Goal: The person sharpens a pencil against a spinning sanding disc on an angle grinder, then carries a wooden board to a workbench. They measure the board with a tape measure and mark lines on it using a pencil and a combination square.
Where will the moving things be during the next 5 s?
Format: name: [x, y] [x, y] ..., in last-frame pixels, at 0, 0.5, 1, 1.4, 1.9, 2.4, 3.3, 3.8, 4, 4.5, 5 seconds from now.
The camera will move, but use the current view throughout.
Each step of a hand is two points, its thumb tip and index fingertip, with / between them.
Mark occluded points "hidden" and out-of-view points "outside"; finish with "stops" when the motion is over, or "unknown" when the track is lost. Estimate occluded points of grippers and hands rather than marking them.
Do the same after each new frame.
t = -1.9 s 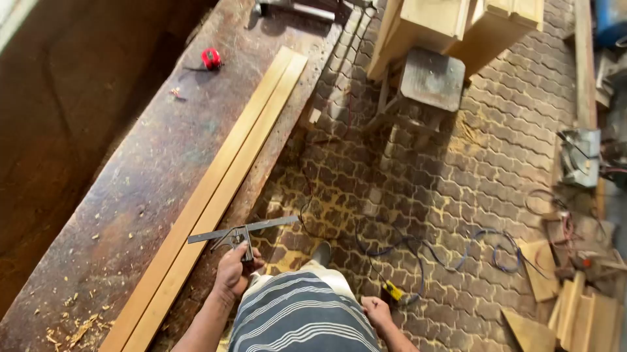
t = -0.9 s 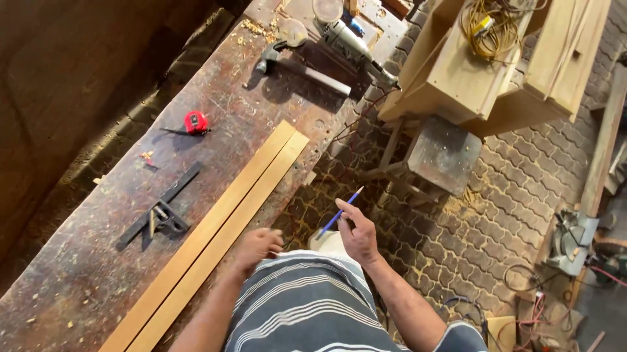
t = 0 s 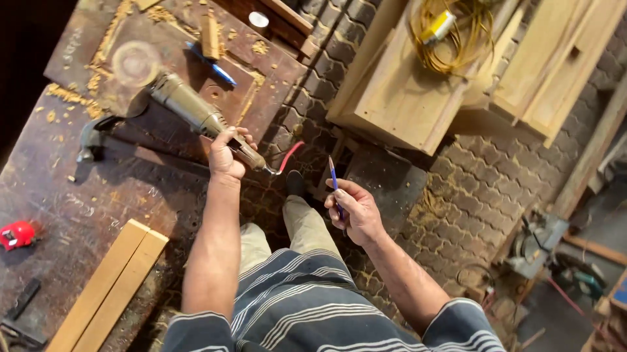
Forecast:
blue pencil: [335, 186] [270, 239] [235, 301] [258, 246] [264, 236] [234, 215] [229, 218] [230, 217] [232, 216] stops
angle grinder with sanding disc: [188, 108] [183, 211] [169, 264] [162, 282] [157, 322] [133, 320] [147, 317] [148, 315] [147, 315] [152, 314] [152, 312]
left hand: [232, 128]/[238, 129] [215, 233]/[236, 241] [210, 271]/[225, 273] [203, 301]/[212, 282] outside/[196, 325] outside/[188, 318] outside/[192, 322] outside/[192, 321] outside/[193, 320] outside/[194, 320] outside/[197, 323]
right hand: [340, 192]/[330, 183] [250, 248]/[246, 240] [216, 296]/[211, 292] [249, 262]/[241, 259] [262, 250]/[249, 247] [245, 224]/[233, 210] [243, 223]/[245, 223] stops

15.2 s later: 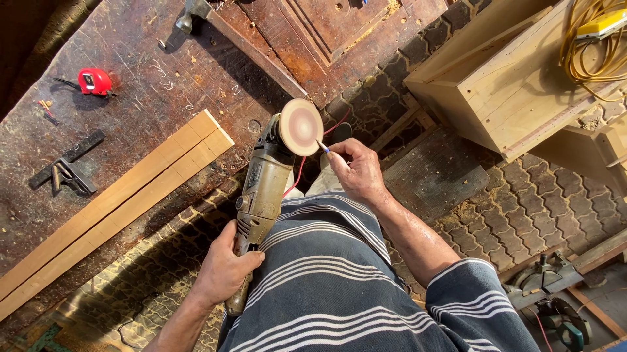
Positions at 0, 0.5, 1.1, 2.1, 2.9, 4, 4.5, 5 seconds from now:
blue pencil: [325, 149] [324, 148] [322, 149] [322, 146] [323, 147] [323, 146] [328, 144] [342, 139]
angle grinder with sanding disc: [265, 188] [265, 188] [265, 188] [266, 187] [264, 185] [265, 185] [266, 184] [272, 174]
left hand: [261, 254]/[258, 227] [260, 253]/[256, 227] [261, 253]/[256, 226] [261, 251]/[256, 225] [260, 251]/[254, 227] [261, 251]/[255, 225] [263, 249]/[259, 222] [270, 239]/[268, 214]
right hand: [329, 155]/[331, 153] [327, 155]/[330, 152] [328, 155]/[325, 157] [326, 154]/[327, 154] [326, 151]/[326, 155] [324, 153]/[329, 151] [326, 150]/[337, 148] [343, 145]/[346, 143]

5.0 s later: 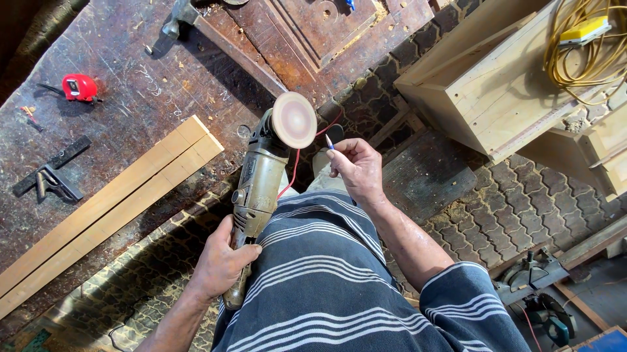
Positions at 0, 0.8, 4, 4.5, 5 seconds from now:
blue pencil: [330, 146] [321, 171] hidden hidden hidden
angle grinder with sanding disc: [261, 182] [284, 105] hidden hidden hidden
left hand: [259, 248]/[257, 222] [290, 165]/[289, 147] [464, 238]/[452, 229] [610, 216]/[594, 205] outside
right hand: [331, 152]/[334, 150] [299, 170]/[301, 172] unknown

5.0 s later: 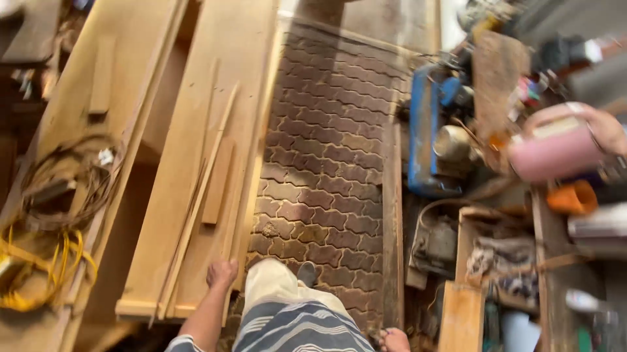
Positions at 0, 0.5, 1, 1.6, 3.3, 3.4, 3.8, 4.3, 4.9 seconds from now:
blue pencil: hidden [363, 191] [209, 127] [105, 103] hidden outside outside outside outside
short wooden board: [102, 76] [102, 76] [102, 76] [101, 78] outside outside outside outside outside
left hand: [234, 258]/[224, 263] [216, 212]/[209, 212] [213, 224]/[206, 223] [208, 219]/[199, 219] outside outside outside outside outside
right hand: [384, 318]/[384, 319] [353, 188]/[352, 187] [206, 132]/[196, 123] [109, 101]/[86, 101] unknown

